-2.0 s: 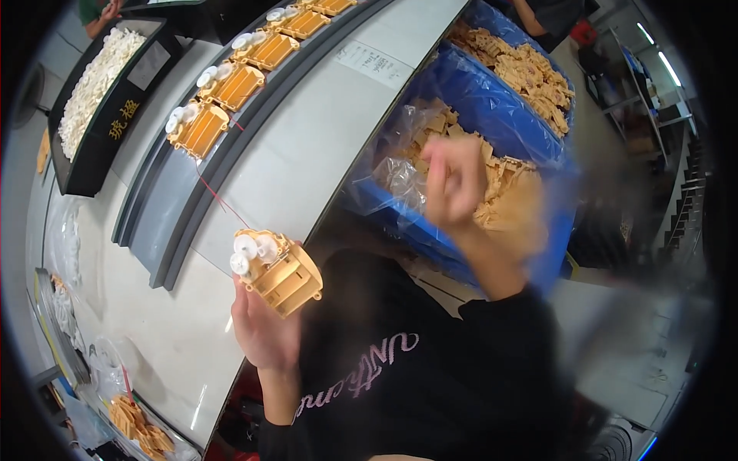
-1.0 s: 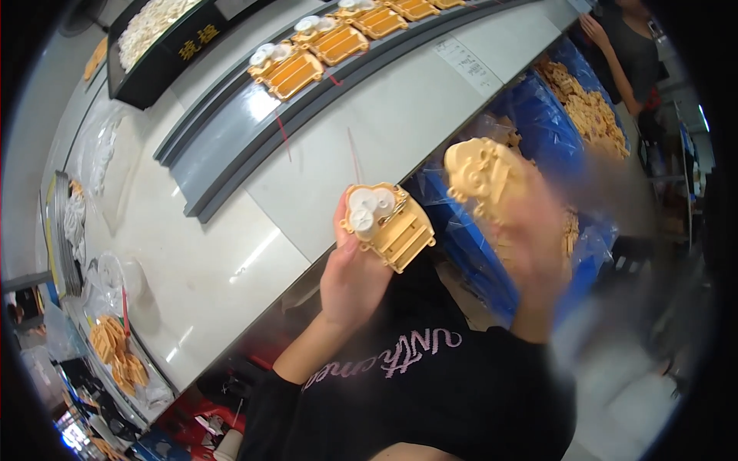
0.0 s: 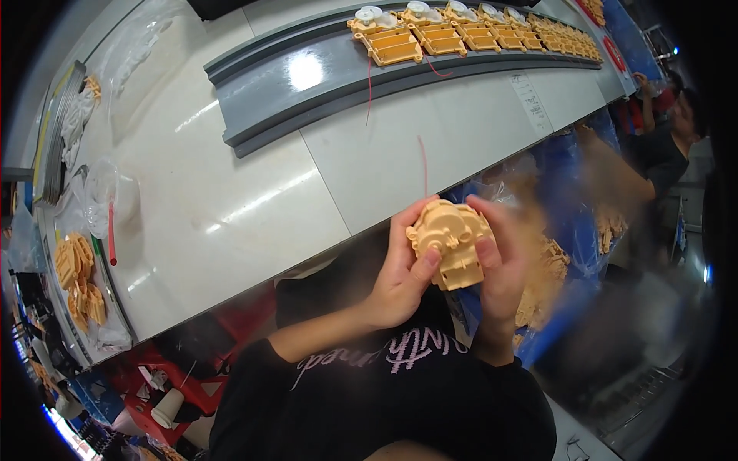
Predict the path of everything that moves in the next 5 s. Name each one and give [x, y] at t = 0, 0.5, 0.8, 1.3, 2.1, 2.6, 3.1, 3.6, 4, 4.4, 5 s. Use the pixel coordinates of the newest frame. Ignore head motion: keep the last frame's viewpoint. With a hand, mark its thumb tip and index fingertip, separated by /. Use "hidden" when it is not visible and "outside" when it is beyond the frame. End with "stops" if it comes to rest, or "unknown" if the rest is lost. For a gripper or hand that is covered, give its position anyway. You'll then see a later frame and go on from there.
tan gearbox base with white gears: [447, 242] [444, 251] [440, 250] [470, 266] [461, 265] [455, 265] [447, 272] [423, 285] [409, 284] [403, 279] [368, 288]
tan plastic gearbox cover: [452, 242] [449, 251] [444, 248] [472, 263] [462, 262] [456, 263] [449, 271] [426, 286] [412, 286] [404, 284] [368, 304]
left hand: [431, 248]/[425, 198] [433, 264]/[432, 213] [429, 262]/[427, 213] [460, 260]/[462, 235] [454, 256]/[457, 235] [449, 256]/[453, 238] [445, 265]/[446, 247] [418, 285]/[423, 259] [404, 289]/[403, 264] [396, 290]/[392, 263] [360, 337]/[339, 281]
right hand: [474, 238]/[480, 203] [457, 245]/[462, 227] [459, 243]/[463, 225] [491, 253]/[489, 242] [477, 250]/[478, 237] [471, 252]/[474, 240] [463, 261]/[467, 250] [437, 278]/[442, 266] [419, 287]/[429, 269] [409, 285]/[422, 266] [397, 304]/[409, 275]

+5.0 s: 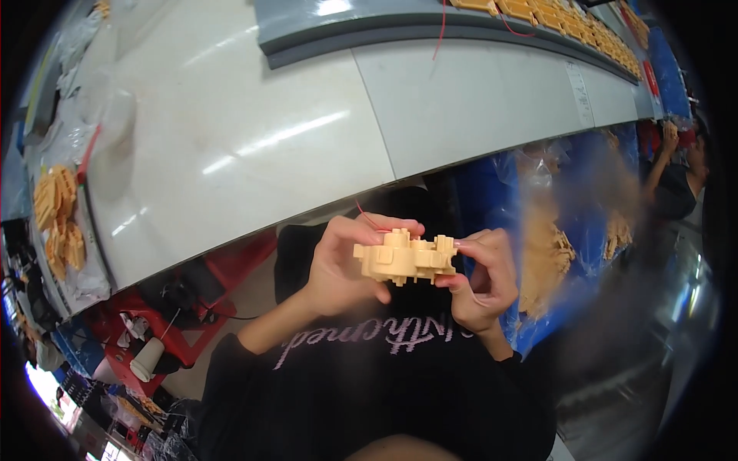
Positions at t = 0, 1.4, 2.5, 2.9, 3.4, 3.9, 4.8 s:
tan gearbox base with white gears: hidden outside [461, 214] [491, 221] [491, 229] [500, 230] [383, 202]
tan plastic gearbox cover: hidden hidden hidden [561, 212] [490, 228] [493, 237] [376, 196]
left hand: [391, 304]/[374, 235] [321, 199]/[319, 164] [437, 204]/[450, 165] [476, 227]/[467, 173] [481, 230]/[473, 179] [485, 250]/[483, 202] [357, 242]/[323, 152]
right hand: [431, 271]/[453, 239] [475, 1]/outside [508, 204]/[514, 199] [573, 226]/[578, 215] [503, 248]/[517, 239] [503, 241]/[509, 218] [444, 244]/[454, 198]

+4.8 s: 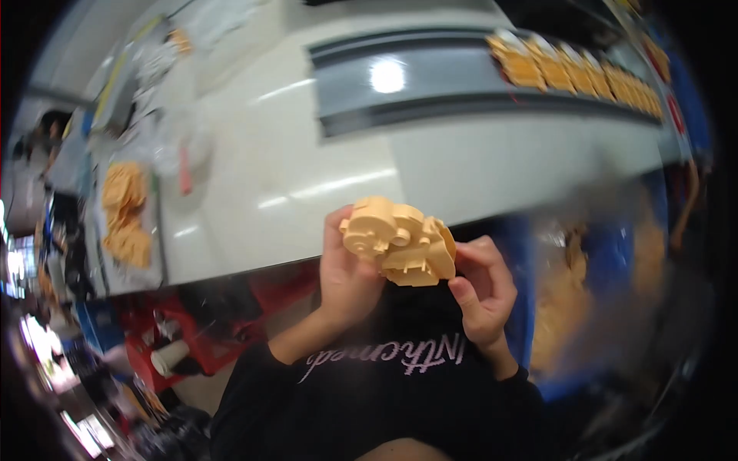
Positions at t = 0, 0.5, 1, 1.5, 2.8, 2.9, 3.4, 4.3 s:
tan gearbox base with white gears: [398, 243] [174, 237] [131, 214] hidden hidden hidden hidden hidden
tan plastic gearbox cover: [395, 240] [172, 234] [131, 211] hidden hidden hidden hidden hidden
tan gearbox base with white gears: [519, 63] [519, 63] [519, 63] [511, 57] [504, 266] [506, 267] [508, 261] [496, 264]
tan plastic gearbox cover: hidden hidden hidden hidden [580, 238] [587, 248] [516, 273] [498, 267]
left hand: [375, 269]/[362, 204] [165, 239]/[142, 227] [127, 214]/[101, 218] [292, 253]/[269, 217] [491, 260]/[497, 240] [491, 260]/[499, 239] [487, 248]/[507, 235] [492, 259]/[499, 238]
right hand: [445, 282]/[456, 247] [332, 267]/[322, 268] [504, 136]/[500, 123] [521, 73]/[524, 73] [585, 240]/[589, 238] [589, 245]/[592, 243] [538, 253]/[539, 230] [515, 248]/[521, 233]

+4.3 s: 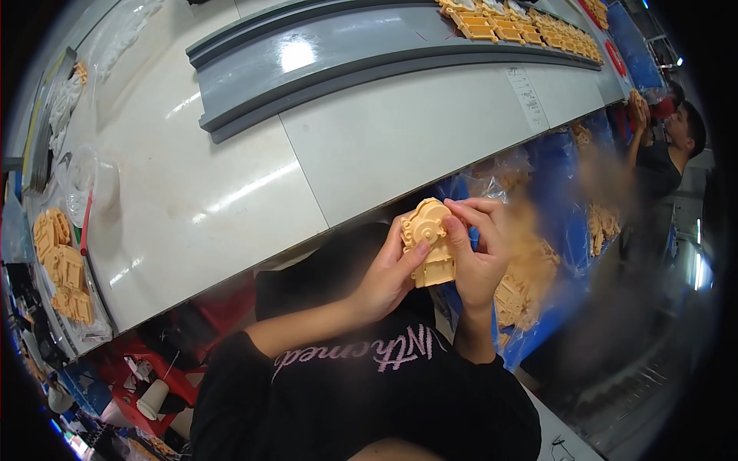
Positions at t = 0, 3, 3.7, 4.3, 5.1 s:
tan gearbox base with white gears: [427, 242] [64, 272] hidden hidden hidden
tan plastic gearbox cover: [431, 242] [64, 268] hidden hidden hidden
tan gearbox base with white gears: [470, 22] [473, 18] [418, 210] [431, 261] [437, 252]
tan plastic gearbox cover: hidden hidden hidden [501, 216] [441, 249]
left hand: [421, 236]/[427, 209] [42, 271]/[35, 257] [388, 206]/[406, 178] [421, 256]/[427, 223] [421, 251]/[420, 219]
right hand: [447, 219]/[451, 200] [500, 26]/[499, 20] [458, 254]/[455, 244] [507, 216]/[514, 209] [452, 266]/[472, 247]

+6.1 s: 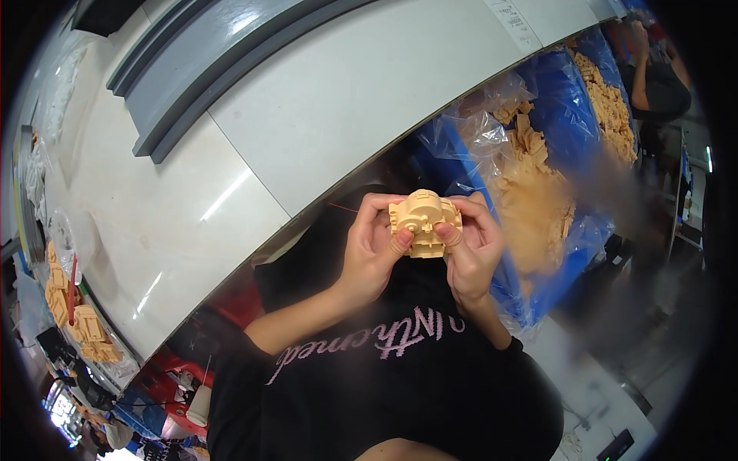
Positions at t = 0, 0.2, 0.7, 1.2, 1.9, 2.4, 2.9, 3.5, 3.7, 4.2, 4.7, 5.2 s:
tan gearbox base with white gears: [424, 221] [421, 222] [415, 225] [403, 232] [385, 221] [281, 248] [109, 369] [120, 341] [120, 343] hidden hidden hidden
tan plastic gearbox cover: [424, 226] [421, 227] [415, 233] [400, 237] [383, 236] [277, 245] [107, 369] [116, 340] [116, 344] hidden hidden hidden
tan gearbox base with white gears: outside outside outside outside outside outside outside outside outside outside [353, 96] [570, 114]
left hand: [411, 230]/[407, 201] [407, 233]/[403, 204] [403, 252]/[393, 216] [392, 256]/[374, 218] [354, 263]/[334, 205] [308, 279]/[222, 228] [108, 371]/[107, 384] [105, 353]/[102, 350] [110, 359]/[105, 355] [121, 412]/[111, 403] [197, 326]/[223, 193] [275, 160]/[339, 134]
right hand: [436, 225]/[446, 203] [430, 228]/[442, 206] [425, 239]/[439, 215] [420, 245]/[428, 222] [423, 249]/[437, 212] [329, 258]/[317, 213] [303, 222]/[281, 204] outside outside outside [441, 149]/[420, 131] [576, 192]/[583, 180]

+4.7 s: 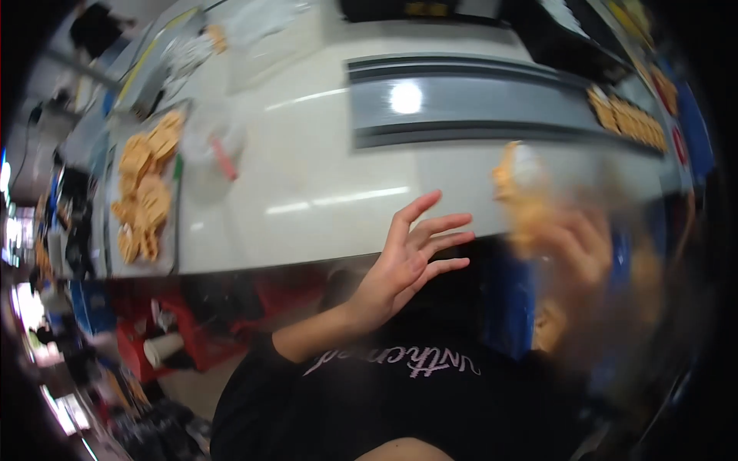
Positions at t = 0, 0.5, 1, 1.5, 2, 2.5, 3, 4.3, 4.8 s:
tan gearbox base with white gears: [521, 194] [609, 249] [608, 249] [528, 262] [496, 271] [491, 280] [493, 276] [479, 283] [470, 274]
tan plastic gearbox cover: hidden hidden hidden hidden hidden hidden [587, 275] [481, 281] [471, 279]
left hand: [413, 251]/[441, 197] [465, 201]/[498, 209] [476, 226]/[508, 203] [525, 257]/[528, 234] [498, 257]/[510, 247] [488, 265]/[501, 252] [484, 256]/[506, 243] [475, 295]/[479, 252] [455, 288]/[444, 250]
right hand: [548, 238]/[548, 223] [599, 297]/[605, 286] [604, 288]/[608, 278] [532, 306]/[535, 291] [543, 299]/[546, 299] [548, 315]/[559, 304] [594, 306]/[602, 297] [497, 281]/[496, 266] [474, 285]/[488, 262]

